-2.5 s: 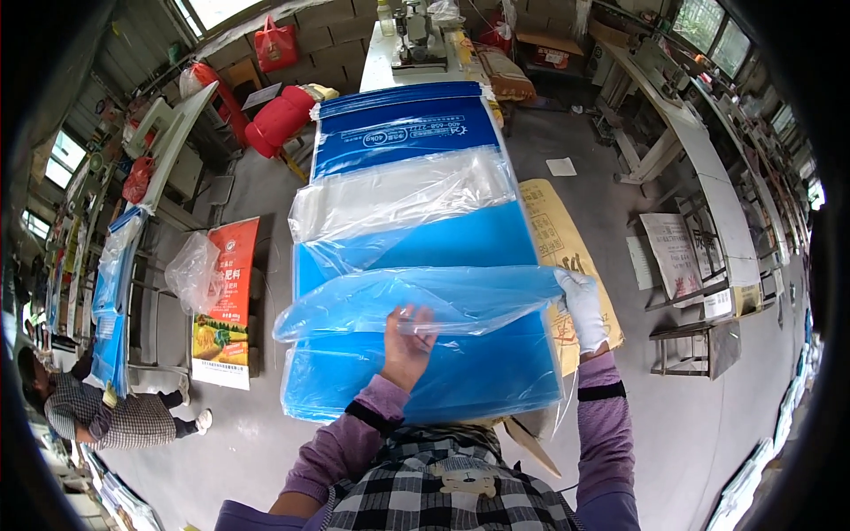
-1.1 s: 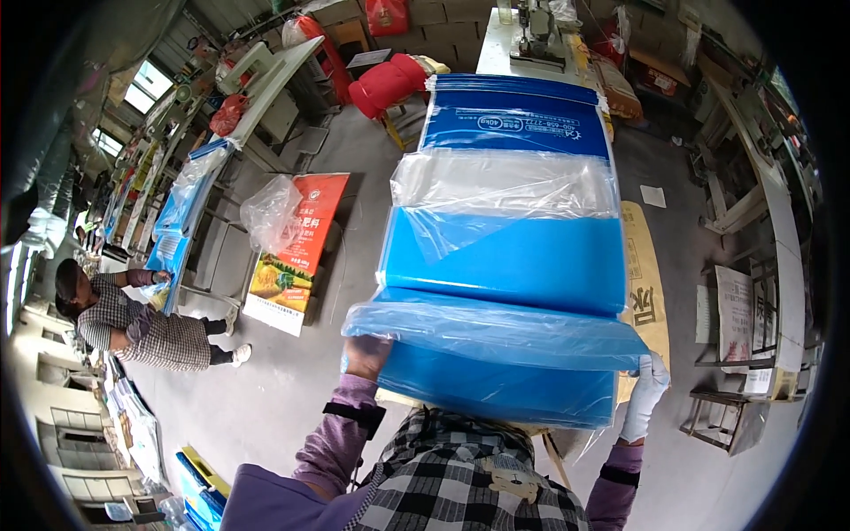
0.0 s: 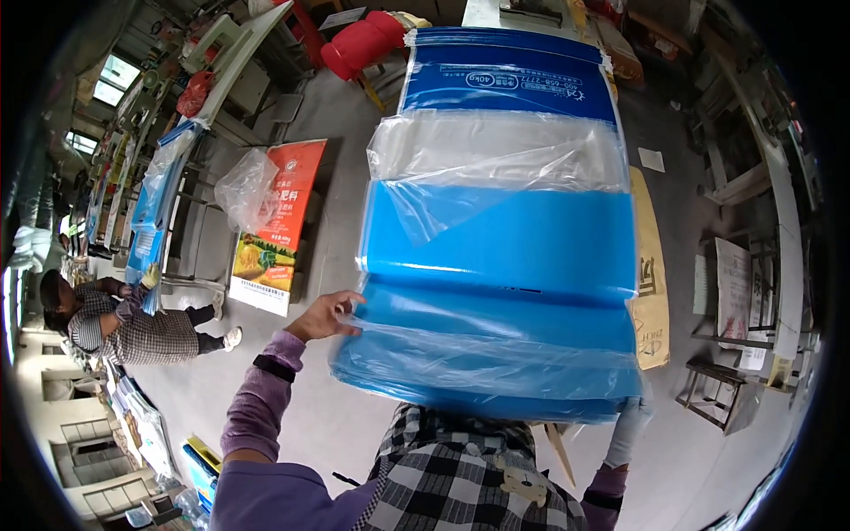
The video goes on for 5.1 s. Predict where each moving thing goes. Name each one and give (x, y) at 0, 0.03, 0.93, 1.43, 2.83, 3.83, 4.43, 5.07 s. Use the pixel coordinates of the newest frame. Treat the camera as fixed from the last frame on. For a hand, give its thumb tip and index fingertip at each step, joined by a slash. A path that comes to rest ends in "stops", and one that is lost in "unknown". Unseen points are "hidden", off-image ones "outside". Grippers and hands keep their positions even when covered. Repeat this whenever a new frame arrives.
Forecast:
clear plastic sleeve: (489, 356) (488, 356) (515, 369) (551, 369) (492, 359) (502, 361) hidden hidden
clear plastic sleeve: (458, 186) (458, 186) (458, 186) (458, 186) (458, 186) (484, 158) (547, 312) (493, 413)
blue woven bag: (489, 348) (488, 347) (515, 351) (541, 348) (499, 342) stops
left hand: (357, 322)/(361, 306) (356, 326)/(361, 306) (531, 344)/(548, 323) (625, 315)/(624, 312) (405, 352)/(409, 332) (464, 174)/(463, 176) (432, 407)/(434, 406) (435, 434)/(423, 428)
right hand: (634, 382)/(635, 369) (635, 383)/(635, 370) (617, 398)/(617, 378) (620, 401)/(612, 396) (601, 397)/(619, 373) (588, 431)/(596, 421) (545, 428)/(549, 411) (472, 461)/(470, 436)

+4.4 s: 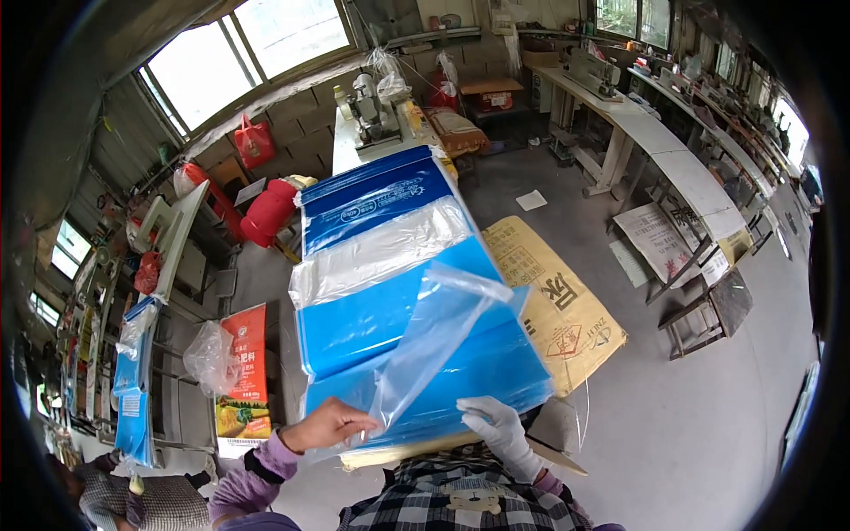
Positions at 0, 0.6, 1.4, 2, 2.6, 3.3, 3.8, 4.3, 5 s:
clear plastic sleeve: (428, 339) (434, 432) (438, 430) (443, 421) (422, 392) (421, 417) (450, 404) (498, 401) (459, 373)
left hand: (370, 432)/(373, 432) (389, 459)/(380, 460) (386, 449)/(383, 451) (390, 442)/(379, 438) (334, 358)/(333, 364) (370, 399)/(361, 395) (362, 399)/(357, 396) (471, 423)/(494, 375) (504, 337)/(504, 328)
right hand: (469, 415)/(466, 402) (429, 469)/(424, 456) (395, 447)/(392, 453) (383, 442)/(384, 441) (472, 439)/(477, 441) (535, 387)/(537, 372) (546, 376)/(569, 374) (553, 379)/(558, 367) (524, 355)/(532, 338)

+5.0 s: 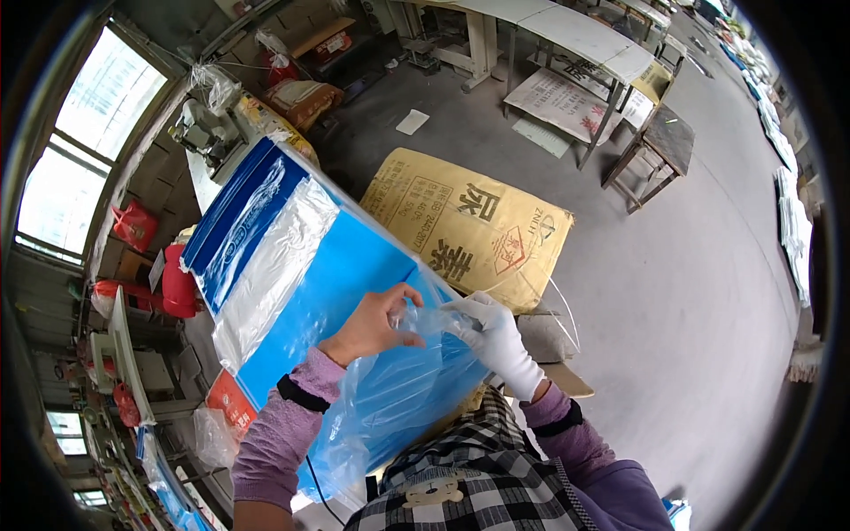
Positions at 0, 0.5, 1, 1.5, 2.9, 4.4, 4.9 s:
clear plastic sleeve: (392, 378) (393, 357) (378, 375) (381, 385) (284, 412) (323, 390) (353, 408)
blue woven bag: (392, 378) (392, 378) (392, 378) (382, 393) (378, 388) (397, 373) (399, 387)
left hand: (418, 321)/(414, 308) (394, 304)/(400, 312) (393, 312)/(397, 298) (428, 398)/(420, 368) (288, 473)/(283, 464) (281, 423)/(285, 420) (297, 427)/(298, 422)
right hand: (451, 329)/(451, 304) (425, 277)/(419, 283) (434, 315)/(432, 301) (452, 311)/(454, 302) (435, 235)/(445, 247) (442, 256)/(444, 265) (506, 323)/(487, 303)

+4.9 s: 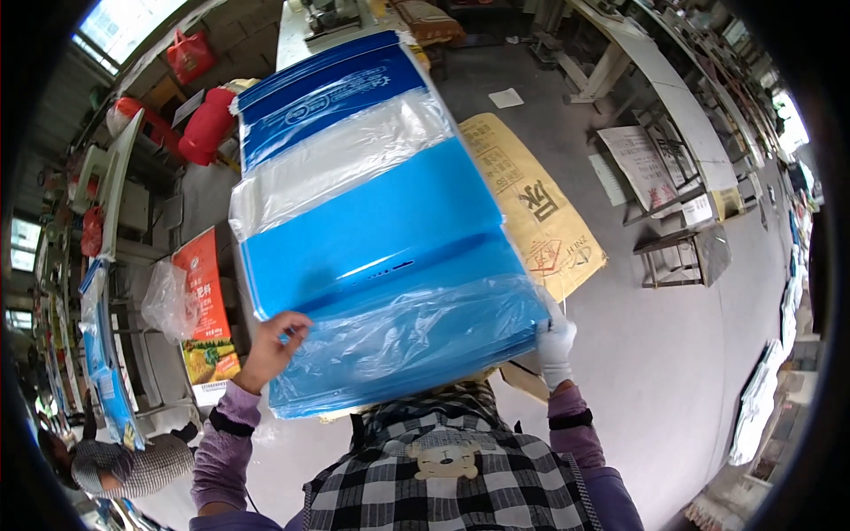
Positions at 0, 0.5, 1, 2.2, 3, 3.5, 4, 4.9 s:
clear plastic sleeve: (414, 335) (456, 333) (465, 304) (399, 336) (387, 333) (387, 333) hidden hidden
clear plastic sleeve: hidden hidden hidden hidden (333, 171) (325, 159) (408, 302) (459, 388)
left hand: (300, 329)/(304, 323) (529, 276)/(500, 281) (550, 263)/(528, 269) unknown
right hand: (547, 319)/(542, 293) (535, 310)/(525, 309) (536, 308)/(527, 310) (545, 324)/(532, 320) (568, 360)/(578, 336) (599, 350)/(602, 335) (438, 345)/(424, 326) (538, 379)/(534, 337)

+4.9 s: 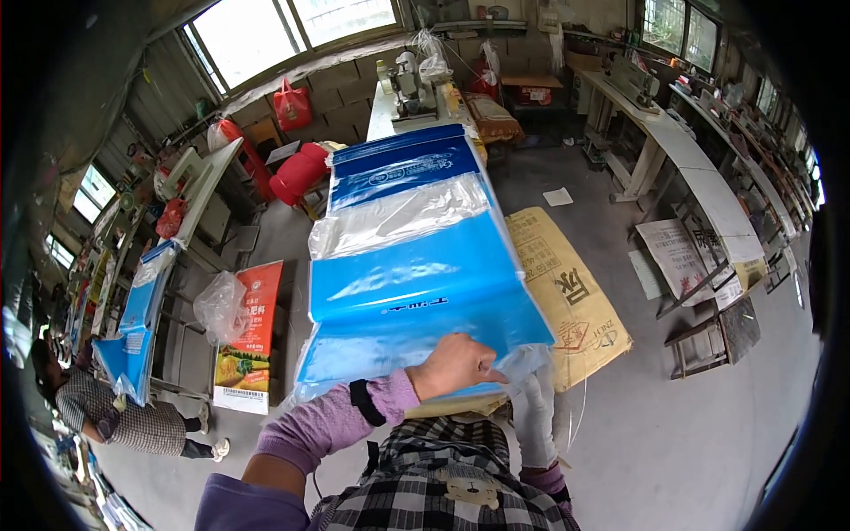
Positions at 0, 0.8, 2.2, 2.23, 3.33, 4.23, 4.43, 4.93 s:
clear plastic sleeve: (458, 382) (468, 358) (465, 344) (468, 346) (465, 334) (453, 318) (468, 317) (467, 317)
blue woven bag: (425, 345) (425, 345) (399, 344) (400, 344) (387, 331) (422, 344) (428, 343) (427, 354)
left hand: (497, 368)/(484, 365) (513, 338)/(501, 343) (493, 265)/(487, 282) (496, 268)/(488, 283) (485, 292)/(496, 283) (466, 262)/(472, 266) (475, 275)/(480, 280) (469, 268)/(477, 263)
right hand: (525, 377)/(530, 352) (496, 337)/(507, 336) (538, 324)/(532, 309) (539, 326)/(532, 311) (531, 308)/(525, 300) (509, 306)/(506, 306) (541, 304)/(531, 307) (535, 315)/(537, 305)

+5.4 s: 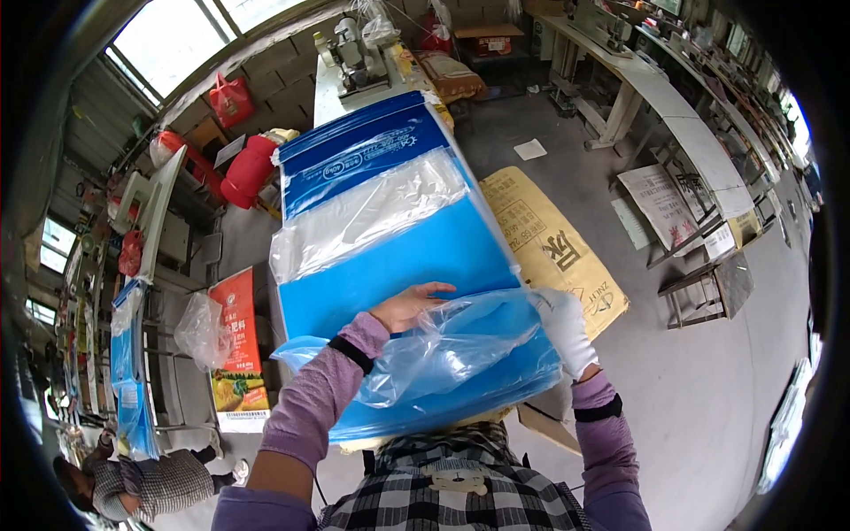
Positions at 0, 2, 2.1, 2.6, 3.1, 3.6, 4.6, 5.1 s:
clear plastic sleeve: (445, 342) (404, 373) (402, 368) (403, 343) (383, 323) (404, 332) (445, 376) (406, 382)
blue woven bag: (425, 358) (429, 368) (427, 362) (426, 354) (415, 344) (428, 350) (442, 366) (411, 373)
left hand: (447, 301)/(454, 291) (310, 402)/(300, 398) (308, 398)/(299, 394) (297, 415)/(297, 409) (272, 363)/(282, 354) (302, 356)/(307, 353) (382, 332)/(392, 326) (561, 297)/(562, 295)
right hand: (533, 297)/(534, 294) (567, 290)/(566, 300) (569, 289)/(568, 299) (559, 252)/(558, 263) (557, 255)/(553, 267) (557, 270)/(555, 283) (566, 350)/(550, 346) (577, 341)/(565, 345)

